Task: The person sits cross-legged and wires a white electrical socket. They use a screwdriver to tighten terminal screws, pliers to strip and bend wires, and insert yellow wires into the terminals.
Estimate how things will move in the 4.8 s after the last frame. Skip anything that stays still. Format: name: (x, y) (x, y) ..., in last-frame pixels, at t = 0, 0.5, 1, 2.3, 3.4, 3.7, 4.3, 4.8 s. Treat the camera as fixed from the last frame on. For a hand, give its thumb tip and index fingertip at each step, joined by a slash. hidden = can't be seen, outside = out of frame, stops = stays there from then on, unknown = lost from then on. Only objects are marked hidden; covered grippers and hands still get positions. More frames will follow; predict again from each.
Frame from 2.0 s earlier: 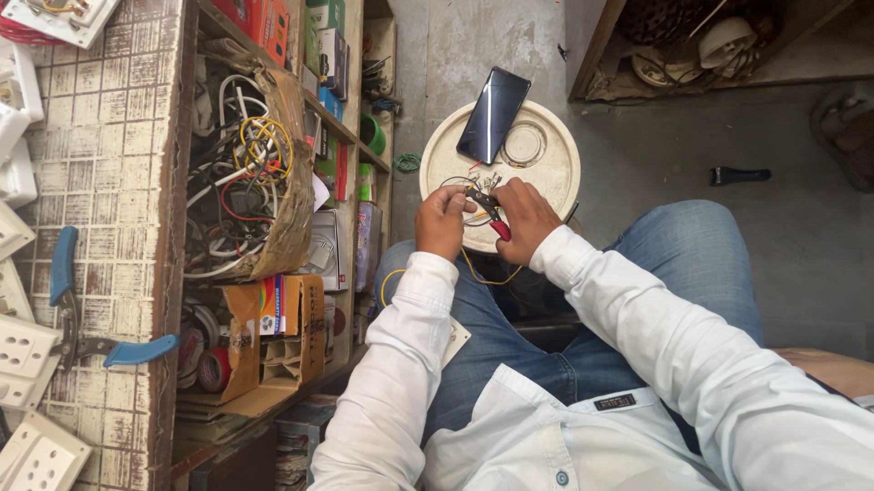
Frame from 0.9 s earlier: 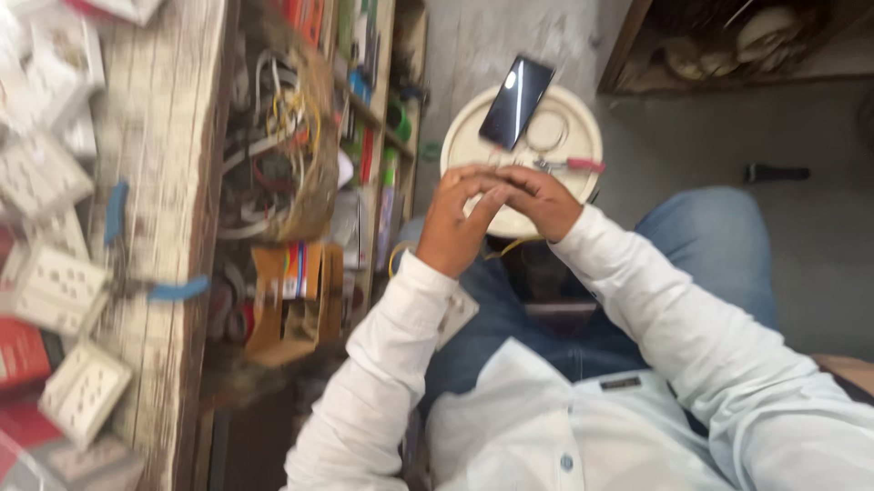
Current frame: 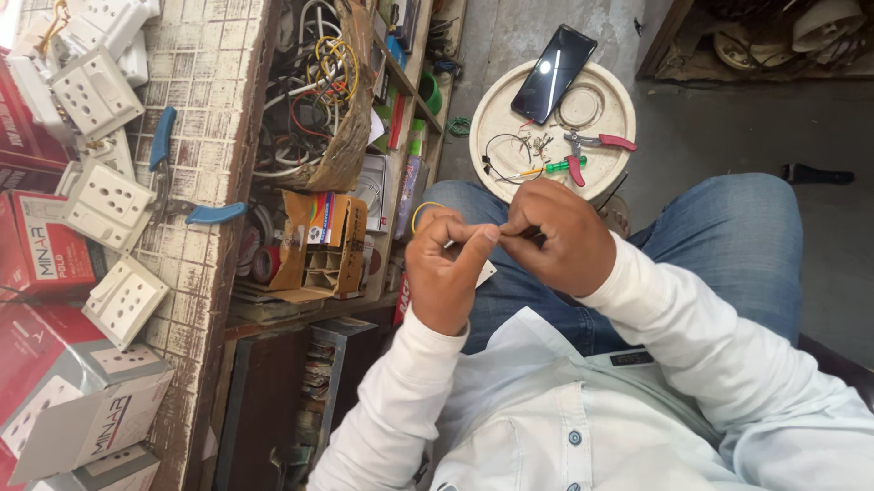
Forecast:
white socket plate with yellow wire loop: (482, 271) (482, 271) (482, 271) (455, 252) stops
yellow wire piece: (500, 235) (489, 252) (476, 259) (476, 267) (482, 277) (477, 281) (531, 241) (536, 243)
left hand: (492, 234)/(483, 243) (469, 257)/(469, 244) (447, 260)/(447, 260) (461, 277)/(457, 265) (458, 288)/(468, 294) (468, 287)/(464, 285) (457, 277)/(457, 259) (463, 275)/(456, 265)
right hand: (499, 241)/(519, 235) (497, 261)/(509, 252) (483, 266)/(493, 261) (481, 276)/(489, 273) (492, 290)/(496, 281) (486, 292)/(492, 283) (479, 274)/(486, 275) (478, 276)/(486, 276)

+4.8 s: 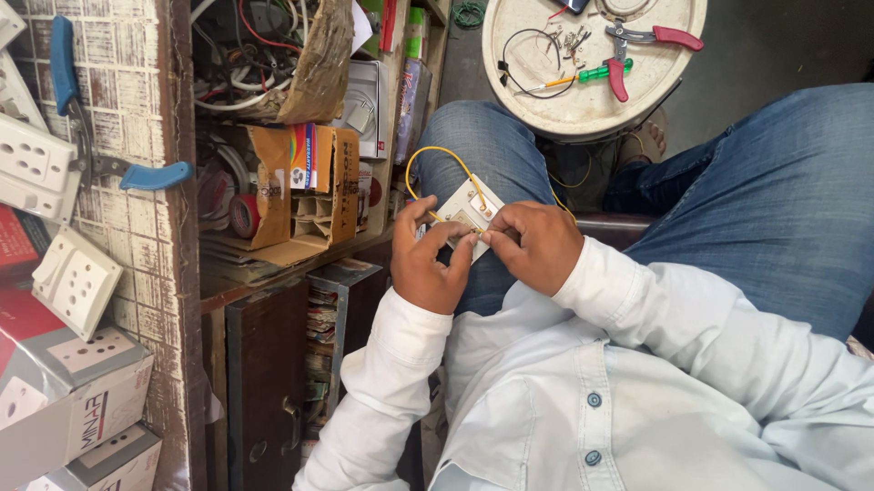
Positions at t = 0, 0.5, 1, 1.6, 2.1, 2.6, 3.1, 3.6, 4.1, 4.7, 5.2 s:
white socket plate with yellow wire loop: (468, 213) (467, 214) (465, 216) (468, 215) (470, 213) (439, 194) (440, 191) (436, 189) (435, 188) (432, 190) (445, 202)
green and yellow screwdriver: (584, 75) (584, 75) (584, 75) (584, 75) (563, 80) (565, 102) (573, 177) (498, 215) (485, 227) (489, 218) (555, 120)
yellow wire piece: (560, 203) (554, 197) (480, 235) (481, 232) (486, 191) stops
left hand: (471, 238)/(462, 227) (479, 238)/(465, 229) (473, 243)/(469, 228) (475, 243)/(465, 228) (481, 239)/(456, 213) (469, 218)/(454, 205) (465, 218)/(453, 205) (466, 220)/(456, 206) (463, 218)/(459, 205) (460, 218)/(455, 199) (460, 221)/(440, 190)
right hand: (489, 239)/(497, 238) (500, 242)/(498, 239) (501, 243)/(486, 236) (490, 236)/(492, 222) (585, 79)/(574, 73) (580, 113)/(587, 103) (595, 186)/(590, 161) (543, 220)/(516, 213) (521, 241)/(510, 210) (521, 240)/(530, 220) (578, 119)/(583, 133)

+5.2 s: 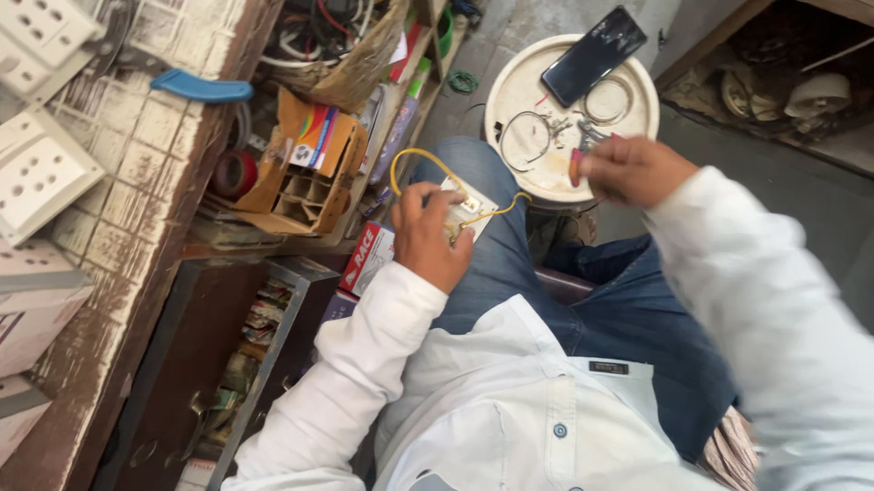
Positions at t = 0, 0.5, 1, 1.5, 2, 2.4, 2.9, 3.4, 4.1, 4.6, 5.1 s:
white socket plate with yellow wire loop: (464, 209) (483, 225) (483, 225) (483, 225) (483, 225) (483, 225) (483, 225) (498, 231) stops
red-handled pliers: (590, 139) (596, 139) (598, 133) (633, 113) (548, 212) (541, 206) (555, 221) (533, 229) (527, 224) (519, 228) (586, 151)
yellow wire piece: (507, 207) (507, 207) (530, 180) (514, 160) (510, 166) (511, 171) hidden hidden hidden hidden hidden
left hand: (468, 231)/(460, 196) (481, 224)/(464, 177) (525, 198)/(512, 192) (507, 187)/(498, 180) (510, 184)/(496, 190) (514, 174)/(496, 183) (499, 186)/(498, 179) (499, 221)/(498, 210) (497, 222)/(495, 216) (493, 217)/(493, 211) (488, 214)/(494, 204)
right hand: (586, 172)/(583, 186) (580, 161)/(612, 135) (577, 171)/(620, 121) (614, 131)/(629, 106) (576, 236)/(534, 203) (561, 227)/(528, 194) (563, 249)/(530, 214) (546, 254)/(534, 198) (543, 241)/(525, 200) (527, 252)/(521, 217) (576, 176)/(594, 147)

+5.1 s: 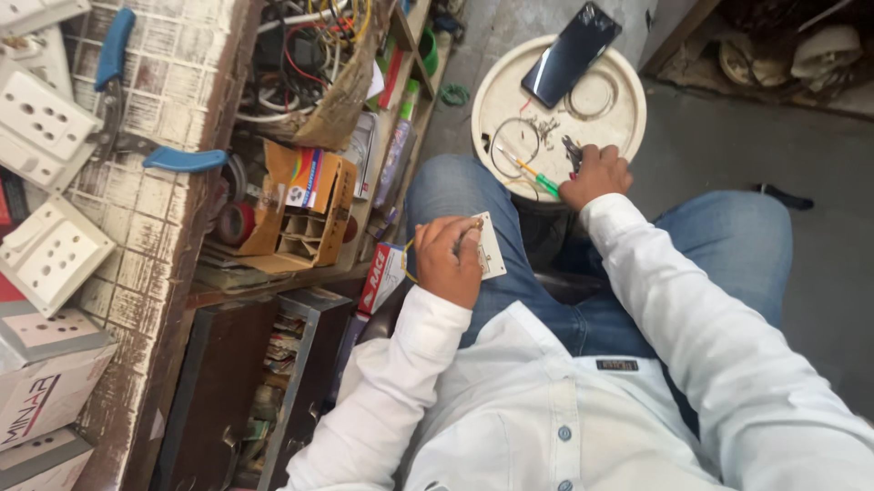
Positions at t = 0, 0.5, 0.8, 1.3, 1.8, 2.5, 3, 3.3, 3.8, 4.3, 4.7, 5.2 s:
white socket plate with yellow wire loop: (482, 245) (477, 247) (474, 258) (463, 258) (463, 260) (468, 265) (472, 261) (470, 261) (465, 268) (469, 260) (465, 262) (462, 268)
red-handled pliers: (575, 157) (594, 156) stops
left hand: (473, 233)/(478, 223) (461, 250)/(442, 203) (450, 241)/(459, 222) (437, 230)/(444, 262) (451, 230)/(446, 261) (462, 248)/(460, 244) (464, 255)/(461, 250) (464, 262)/(461, 248) (470, 265)/(463, 249) (467, 254)/(466, 240) (471, 254)/(461, 248) (469, 259)/(459, 249)
right hand: (569, 182)/(583, 152) (484, 242)/(485, 226) (472, 255)/(472, 241) (468, 257)/(468, 249) (467, 256)/(467, 248) (470, 254)/(469, 245) (475, 257)/(477, 245) (479, 257)/(481, 249) (483, 261)/(484, 258) (482, 257)/(483, 249) stops

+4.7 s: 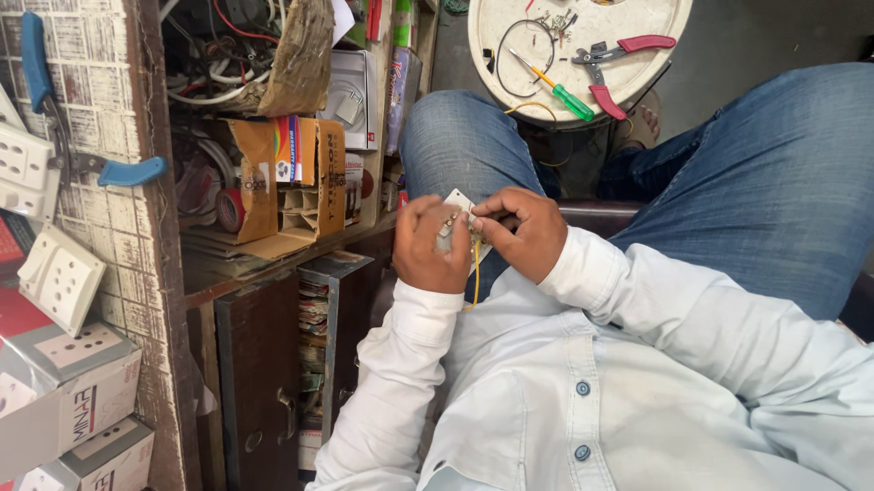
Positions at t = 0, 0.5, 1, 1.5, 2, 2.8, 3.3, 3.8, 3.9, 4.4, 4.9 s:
white socket plate with yellow wire loop: (462, 225) (461, 232) (462, 234) (461, 232) (459, 234) (456, 233) (456, 230) (473, 220) (467, 215) (469, 200) (466, 198)
green and yellow screwdriver: (559, 90) (559, 90) (559, 90) (559, 90) (559, 90) (559, 90) (559, 90) (551, 83) (554, 88) (552, 158) (518, 184)
left hand: (463, 217)/(450, 212) (463, 222)/(450, 214) (454, 229)/(447, 206) (454, 229)/(447, 207) (452, 231)/(448, 212) (454, 232)/(443, 210) (453, 234)/(440, 212) (458, 218)/(447, 205) (455, 214)/(449, 199) (455, 199)/(446, 183) (453, 200)/(448, 183)
right hand: (478, 223)/(479, 214) (478, 224)/(476, 210) (479, 227)/(472, 218) (477, 227)/(468, 221) (469, 226)/(463, 220) (468, 235)/(470, 225) (466, 235)/(469, 222) (564, 101)/(564, 81) (565, 99)/(564, 82) (555, 175)/(549, 146) (537, 202)/(525, 184)

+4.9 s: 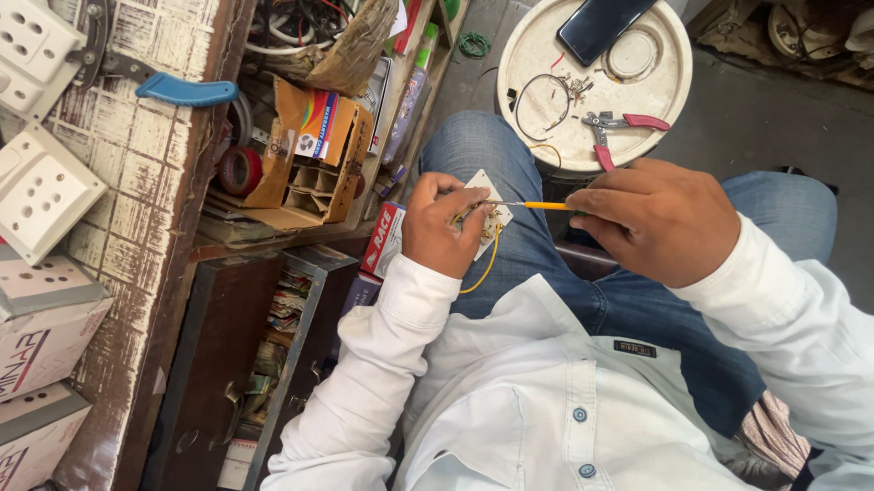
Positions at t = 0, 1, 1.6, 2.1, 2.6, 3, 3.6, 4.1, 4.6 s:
white socket plate with yellow wire loop: (482, 213) (483, 217) (482, 219) (483, 221) (522, 199) (552, 202) outside outside hidden
green and yellow screwdriver: (563, 206) (547, 207) (541, 209) (547, 209) (578, 164) (595, 160) (560, 172) (569, 179) (671, 125)
white socket plate without wires: hidden hidden hidden hidden hidden hidden hidden outside (474, 193)
left hand: (483, 209)/(483, 192) (483, 211)/(481, 192) (484, 213)/(483, 192) (483, 212)/(475, 164) (501, 238)/(488, 200) (484, 216)/(478, 178) outside outside (430, 152)/(448, 144)
right hand: (581, 226)/(576, 207) (559, 233)/(582, 213) (579, 235)/(560, 213) (561, 210)/(562, 220) (546, 183)/(546, 170) (561, 182)/(561, 170) (541, 187)/(538, 176) (551, 191)/(549, 184) (637, 130)/(634, 144)

